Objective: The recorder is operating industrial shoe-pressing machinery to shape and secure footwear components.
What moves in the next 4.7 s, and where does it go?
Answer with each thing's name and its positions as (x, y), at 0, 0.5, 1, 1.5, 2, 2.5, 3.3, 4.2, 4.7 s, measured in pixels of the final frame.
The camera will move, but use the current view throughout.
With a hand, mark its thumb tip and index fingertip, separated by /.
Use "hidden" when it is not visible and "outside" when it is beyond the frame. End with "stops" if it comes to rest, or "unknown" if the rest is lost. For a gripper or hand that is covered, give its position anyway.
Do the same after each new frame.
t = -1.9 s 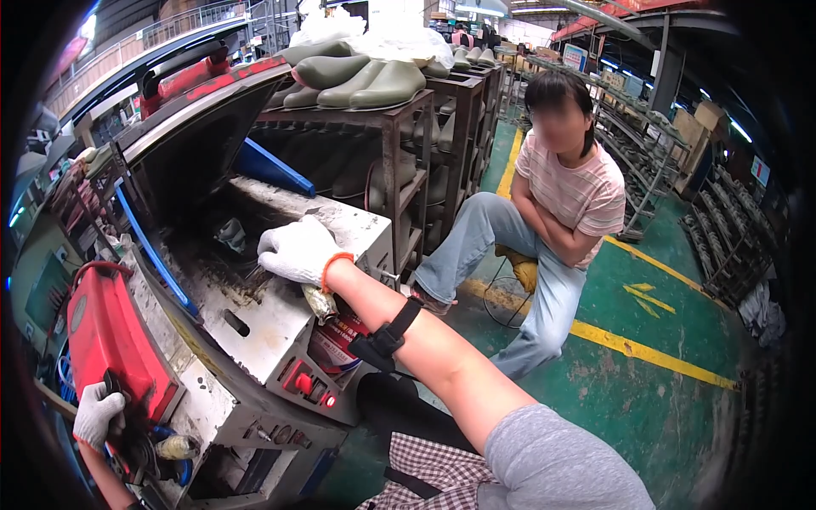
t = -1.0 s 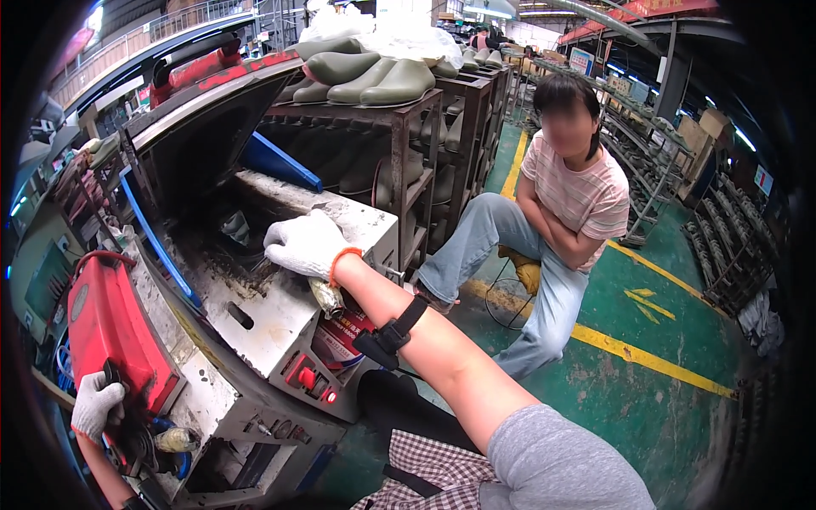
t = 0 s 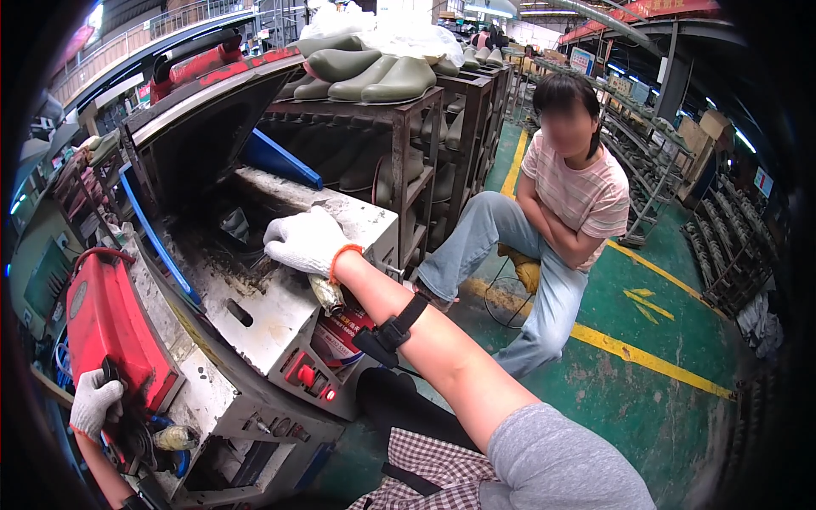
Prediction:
red press lid: (200, 98) (200, 98) (200, 98) (200, 98) (200, 98) (200, 98) (208, 109) (239, 168) (228, 193)
cam lock lever with taped handle: (326, 291) (326, 291) (326, 291) (326, 291) (326, 291) (326, 291) (326, 291) (329, 290) (330, 259)
black shoe on green last: hidden hidden hidden hidden hidden (151, 506) (219, 202) (246, 251) hidden
right hand: (274, 247)/(273, 247) (272, 245)/(277, 244) (313, 200)/(310, 198) (295, 233)/(292, 221) (274, 239)/(275, 235) outside/(162, 465) (227, 211)/(229, 179) (295, 272)/(282, 242) (353, 280)/(340, 267)

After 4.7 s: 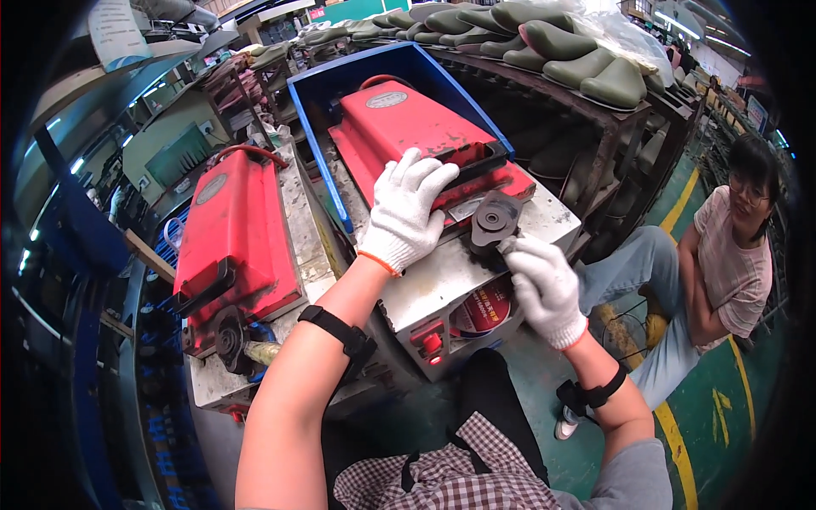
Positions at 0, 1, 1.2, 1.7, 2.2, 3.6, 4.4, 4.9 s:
red press lid: (232, 236) (234, 225) (232, 226) (235, 222) (233, 220) (237, 217) (238, 216) (232, 226)
cam lock lever with taped handle: (507, 245) (546, 221) stops
left hand: (433, 212)/(452, 168) (236, 288)/(219, 278) (251, 282)/(233, 279) (241, 284)/(234, 286) (237, 283)/(232, 287) (239, 276)/(225, 281) (241, 278)/(225, 280) (252, 282)/(234, 276)
right hand: (520, 274)/(515, 257) (458, 181)/(453, 166) (455, 181)/(449, 165) (452, 183)/(447, 166) (452, 184)/(444, 166) (458, 182)/(452, 165) stops

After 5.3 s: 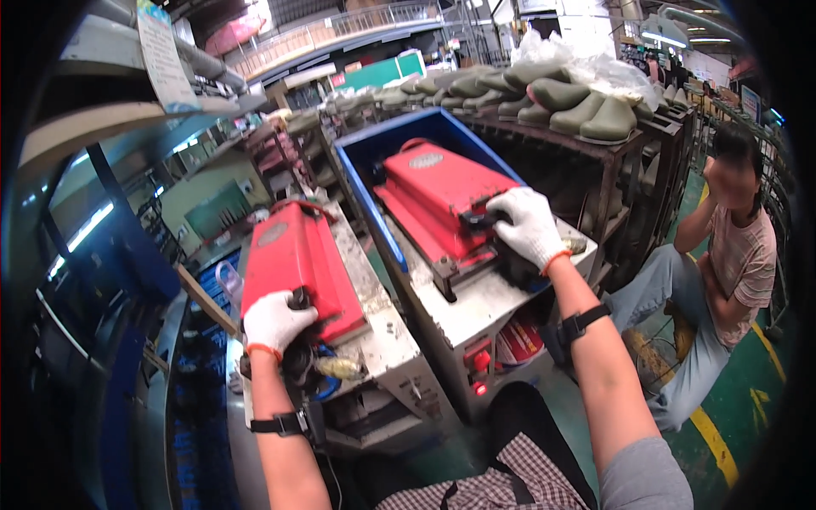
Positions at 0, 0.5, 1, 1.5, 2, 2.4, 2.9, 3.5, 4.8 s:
red press lid: (293, 265) (291, 265) (283, 277) (283, 268) (291, 264) (284, 268) (278, 272) (276, 274) (231, 217)
cam lock lever with taped handle: (331, 366) (331, 366) (331, 366) (331, 366) (331, 366) (331, 366) (331, 366) (287, 395) (289, 398)
left hand: (314, 314)/(298, 311) (317, 314)/(300, 309) (316, 301)/(310, 300) (318, 307)/(305, 307) (316, 313)/(300, 310) (318, 305)/(305, 306) (323, 305)/(306, 305) (313, 310)/(303, 298) (195, 352)/(207, 330)
right hand: (501, 221)/(496, 212) (499, 222)/(495, 212) (510, 213)/(500, 201) (503, 220)/(496, 209) (496, 224)/(491, 213) (505, 222)/(499, 212) (415, 299)/(404, 276) (285, 428)/(278, 391) (310, 343)/(282, 292)

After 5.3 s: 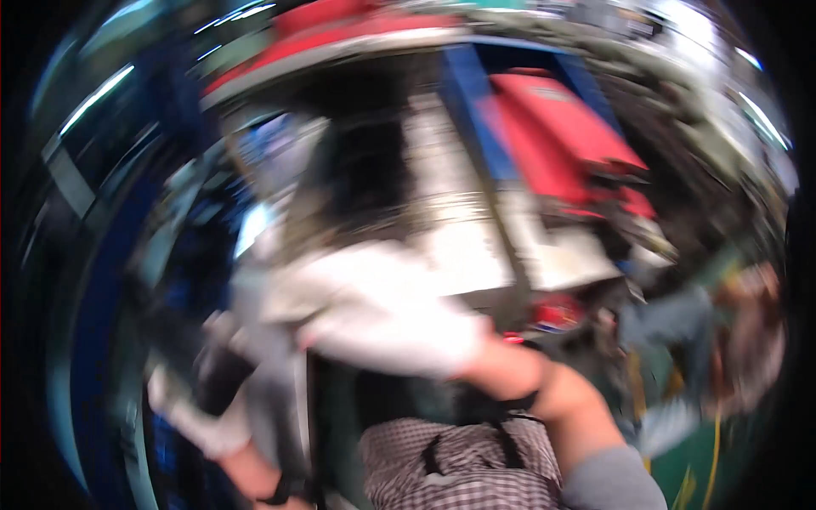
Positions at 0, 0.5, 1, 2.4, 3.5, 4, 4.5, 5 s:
red press lid: (331, 51) (331, 51) (331, 51) (331, 51) (344, 54) (359, 64) (361, 142) (362, 150)
cam lock lever with taped handle: (334, 299) (334, 299) (334, 299) (334, 299) (334, 299) (334, 299) (334, 299) (350, 307)
black shoe on green last: (198, 351) (180, 345) (181, 316) (187, 259) hidden hidden hidden hidden
black shoe on green last: hidden hidden hidden (184, 433) (360, 164) (360, 154) hidden hidden
left hand: (164, 366)/(166, 333) (173, 338)/(179, 336) (184, 306)/(180, 326) (192, 475)/(189, 446) (279, 26)/outside (332, 12)/outside (370, 148)/(354, 152) (380, 203)/(362, 202)
right hand: (342, 331)/(322, 288) (442, 262)/(437, 245) (445, 263)/(441, 247) (406, 286)/(392, 265) (340, 157)/(363, 128) (329, 174)/(355, 147) (392, 355)/(380, 335) (362, 303)/(323, 303)

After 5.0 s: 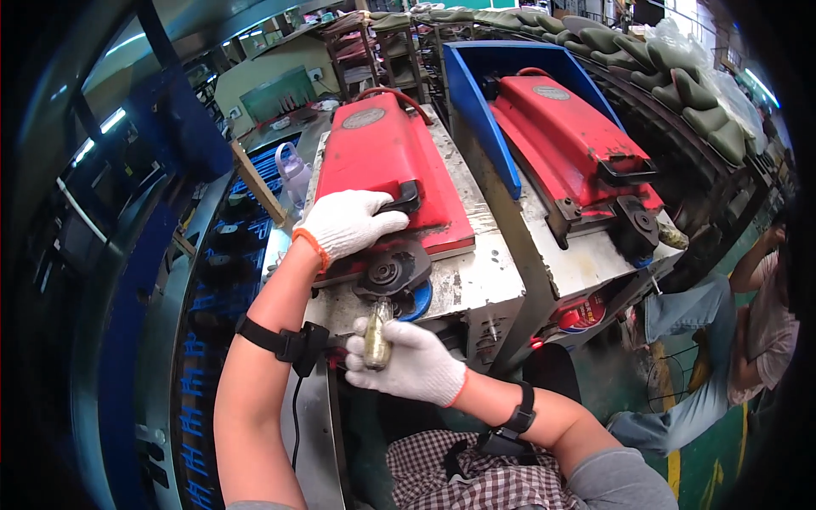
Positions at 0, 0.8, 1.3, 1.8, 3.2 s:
red press lid: (567, 130) (567, 130) (600, 115) (613, 50) (490, 95)
cam lock lever with taped handle: (663, 233) (653, 230) (649, 258) stops
cam lock lever with taped handle: (380, 325) (433, 289) stops
black shoe on green last: hidden hidden hidden (561, 149) (217, 368)
left hand: (403, 220)/(384, 219) (566, 255)/(559, 210) (604, 177)/(614, 135) (600, 46)/(596, 9) (215, 367)/(204, 366)
right hand: (392, 320)/(354, 322) (654, 222)/(658, 210) (651, 211)/(654, 201) (564, 176)/(574, 144) (573, 241)/(570, 228)

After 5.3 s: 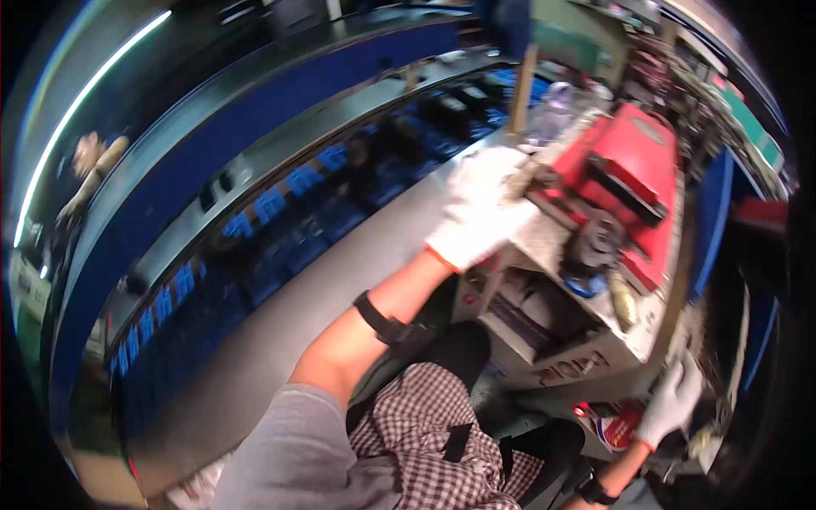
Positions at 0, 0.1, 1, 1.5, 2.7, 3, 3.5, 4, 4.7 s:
red press lid: (765, 223) (765, 223) (765, 223) (765, 223) hidden (779, 334) (755, 312) (760, 318) (748, 313)
black shoe on green last: hidden hidden (246, 267) (639, 319) (737, 314) (745, 352) hidden hidden hidden
left hand: (525, 209)/(520, 168) (421, 183)/(398, 159) (234, 268)/(252, 262) (557, 362)/(588, 292) unknown
right hand: (680, 365)/(685, 355) (682, 366)/(688, 356) (683, 372)/(687, 363) (625, 450)/(638, 322) (722, 318)/(737, 306) (702, 428)/(717, 407) (671, 448)/(688, 436) (739, 380)/(749, 366) (733, 368)/(741, 362)

